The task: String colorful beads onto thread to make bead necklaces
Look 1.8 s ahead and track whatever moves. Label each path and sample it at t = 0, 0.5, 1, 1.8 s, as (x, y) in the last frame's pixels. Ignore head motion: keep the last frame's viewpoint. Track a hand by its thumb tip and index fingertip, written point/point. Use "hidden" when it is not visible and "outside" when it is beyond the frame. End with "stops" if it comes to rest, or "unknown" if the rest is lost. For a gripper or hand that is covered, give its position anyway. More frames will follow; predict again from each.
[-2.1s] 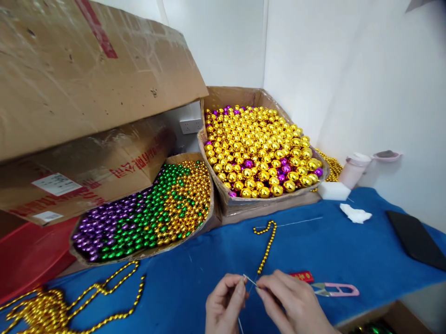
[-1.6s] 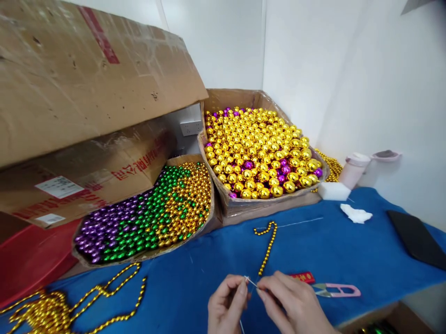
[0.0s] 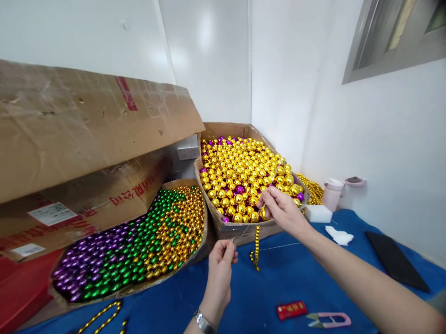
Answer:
long beading needle: (277, 201) (255, 112) (219, 84) (209, 101)
short gold bead strand: (257, 246) (264, 274) stops
left hand: (236, 242)/(235, 250) (241, 227)/(241, 235) (259, 212)/(256, 222) (211, 243)/(213, 255)
right hand: (263, 195)/(262, 206) (254, 129)/(255, 144) (235, 97)/(230, 115) (227, 142)/(224, 154)

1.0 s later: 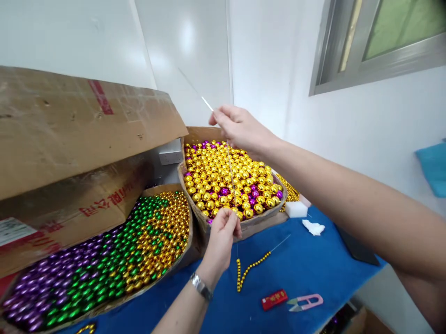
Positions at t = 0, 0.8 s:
long beading needle: (199, 96) (189, 112)
left hand: (240, 210)/(238, 220) (197, 243)/(198, 255)
right hand: (214, 107)/(211, 123) (207, 147)/(204, 157)

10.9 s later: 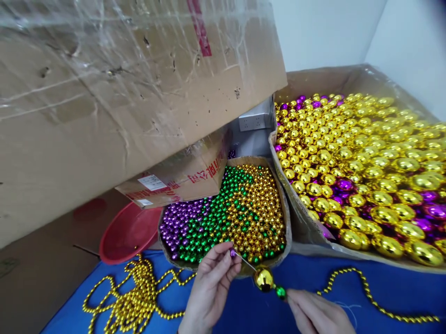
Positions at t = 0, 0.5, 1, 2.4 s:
long beading needle: hidden hidden (277, 308) outside
large gold bead: hidden hidden (268, 307) outside
small purple bead: (233, 253) (232, 257) (255, 297) hidden
left hand: (231, 254)/(230, 244) (232, 258)/(230, 246) (252, 292)/(256, 290) outside/(315, 330)

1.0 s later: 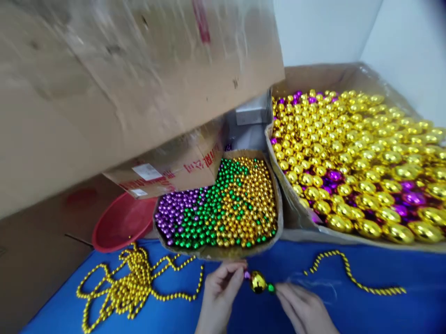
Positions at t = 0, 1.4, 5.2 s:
long beading needle: (267, 287) outside outside
large gold bead: (258, 282) outside (303, 322)
small green bead: (271, 288) hidden (300, 308)
small purple bead: (247, 275) hidden outside
left hand: (244, 271)/(248, 270) (292, 319)/(300, 305) outside
right hand: (280, 296)/(272, 301) outside outside

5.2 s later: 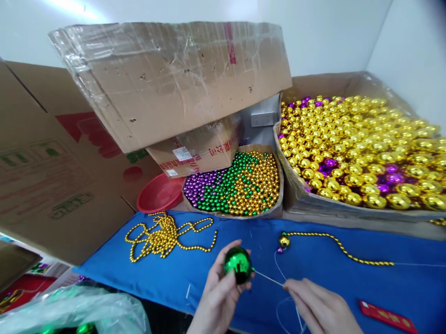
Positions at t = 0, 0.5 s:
long beading needle: (268, 277) (278, 286)
large green bead: (238, 265) (253, 274)
left hand: (234, 267)/(237, 243) (261, 289)/(253, 251)

